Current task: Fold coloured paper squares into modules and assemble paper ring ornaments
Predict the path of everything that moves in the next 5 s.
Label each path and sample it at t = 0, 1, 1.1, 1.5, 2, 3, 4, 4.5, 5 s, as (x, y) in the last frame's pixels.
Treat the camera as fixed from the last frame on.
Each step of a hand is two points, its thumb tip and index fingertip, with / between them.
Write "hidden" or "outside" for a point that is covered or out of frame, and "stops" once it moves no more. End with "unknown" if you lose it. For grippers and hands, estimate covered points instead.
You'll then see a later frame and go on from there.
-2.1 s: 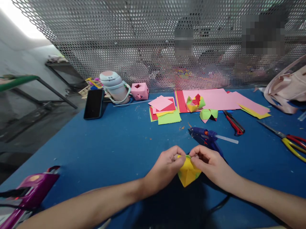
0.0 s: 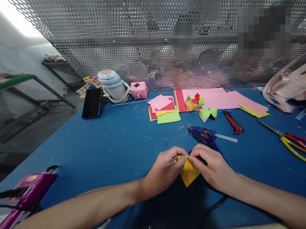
yellow and green origami module: (188, 171) (191, 171) (188, 165) (190, 166) (186, 167) (184, 171) (219, 121) (215, 122) (215, 122)
blue hot glue gun: (204, 135) (204, 135) (204, 135) (204, 135) (204, 135) (204, 135) (204, 135) (207, 136) (190, 133)
left hand: (186, 157)/(188, 159) (185, 158)/(185, 163) (184, 153)/(182, 157) (186, 154)/(191, 158) (185, 156)/(189, 162) (185, 159)/(191, 161) (186, 152)/(187, 156) (195, 175)/(191, 187) outside
right hand: (193, 156)/(192, 164) (191, 157)/(188, 163) (191, 155)/(186, 152) (192, 155)/(191, 161) (191, 159)/(196, 169) (190, 163)/(192, 169) (229, 110)/(226, 112) (217, 144)/(215, 144) (194, 144)/(200, 146)

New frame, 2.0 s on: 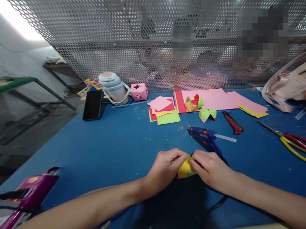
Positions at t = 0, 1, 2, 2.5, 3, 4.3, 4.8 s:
yellow and green origami module: (186, 168) (185, 171) (218, 122) (215, 123) stops
blue hot glue gun: (203, 135) (203, 135) (203, 135) (207, 136) (190, 133) (114, 119) (114, 119)
left hand: (185, 156)/(190, 162) (185, 159)/(191, 161) (186, 152)/(187, 156) (195, 176)/(191, 187) outside (168, 138)/(168, 140) (156, 114)/(159, 109)
right hand: (191, 160)/(196, 169) (190, 164)/(193, 170) (229, 110)/(225, 112) (217, 144)/(215, 144) (194, 144)/(200, 146) (168, 122)/(166, 120) (175, 119)/(176, 119)

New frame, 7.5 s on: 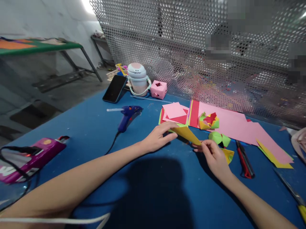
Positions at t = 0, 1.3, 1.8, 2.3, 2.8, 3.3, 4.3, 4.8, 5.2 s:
yellow paper square: (187, 134) (187, 159) (183, 157) (183, 158) (183, 158) (184, 158) (184, 157) (189, 156) (189, 159)
left hand: (177, 134)/(180, 129) (175, 145)/(176, 149) (173, 146)/(176, 149) (173, 145)/(176, 148) (173, 146)/(175, 149) (173, 146)/(175, 149) (171, 141)/(175, 145) (183, 166)/(183, 166) (179, 159)/(180, 158)
right hand: (202, 144)/(201, 146) (196, 159)/(191, 160) (193, 167)/(187, 166) (193, 170)/(188, 167) (193, 170)/(188, 170) (193, 172)/(188, 171) (192, 177)/(188, 174) stops

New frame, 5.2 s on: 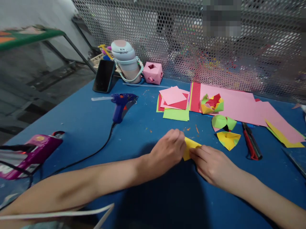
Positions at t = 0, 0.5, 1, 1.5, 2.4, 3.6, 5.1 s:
yellow paper square: (189, 146) (184, 138) (191, 147) (192, 147) (195, 146) (192, 151) (190, 151)
left hand: (180, 145)/(182, 145) (185, 153)/(189, 142) (186, 152)/(178, 143) (189, 161)/(183, 143) (185, 140)/(185, 138) (179, 139)/(189, 136) (174, 140)/(185, 137)
right hand: (196, 162)/(192, 160) (192, 154)/(185, 147) (213, 160)/(207, 153) (211, 157)/(208, 157) (204, 143)/(210, 149) (200, 143)/(197, 145) (198, 158)/(197, 161)

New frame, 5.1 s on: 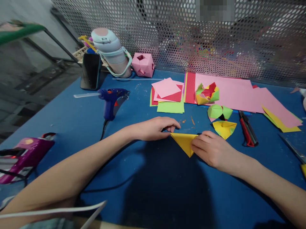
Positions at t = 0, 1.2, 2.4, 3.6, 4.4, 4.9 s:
left hand: (170, 133)/(180, 130) (168, 132)/(179, 131) (179, 133)/(181, 138) (176, 137)/(179, 139) stops
right hand: (194, 149)/(194, 152) (195, 155)/(189, 154) (195, 157)/(189, 155) (194, 147)/(187, 138) stops

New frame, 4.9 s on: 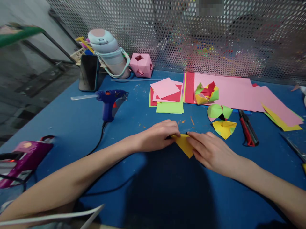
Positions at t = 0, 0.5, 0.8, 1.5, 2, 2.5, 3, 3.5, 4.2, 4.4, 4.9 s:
yellow paper square: (185, 144) (184, 142) (185, 141) (181, 137) (181, 136) (183, 140) (184, 138) (187, 142) (191, 144) stops
left hand: (175, 139)/(179, 140) (176, 139)/(178, 140) (176, 143)/(176, 147) (187, 154)/(188, 148) (187, 154)/(188, 148) (191, 167)/(190, 160) (187, 161)/(189, 153) (186, 160)/(189, 151) (187, 156)/(179, 144) (186, 150)/(185, 143) (183, 149)/(182, 145)
right hand: (195, 149)/(187, 139) (190, 152)/(185, 150) (190, 154)/(187, 155) (194, 148)/(185, 137) (193, 150)/(186, 138) (194, 148)/(187, 141) (193, 148)/(186, 138) (193, 148)/(185, 137) (211, 140)/(209, 142) (204, 142)/(199, 140) (204, 150)/(199, 137)

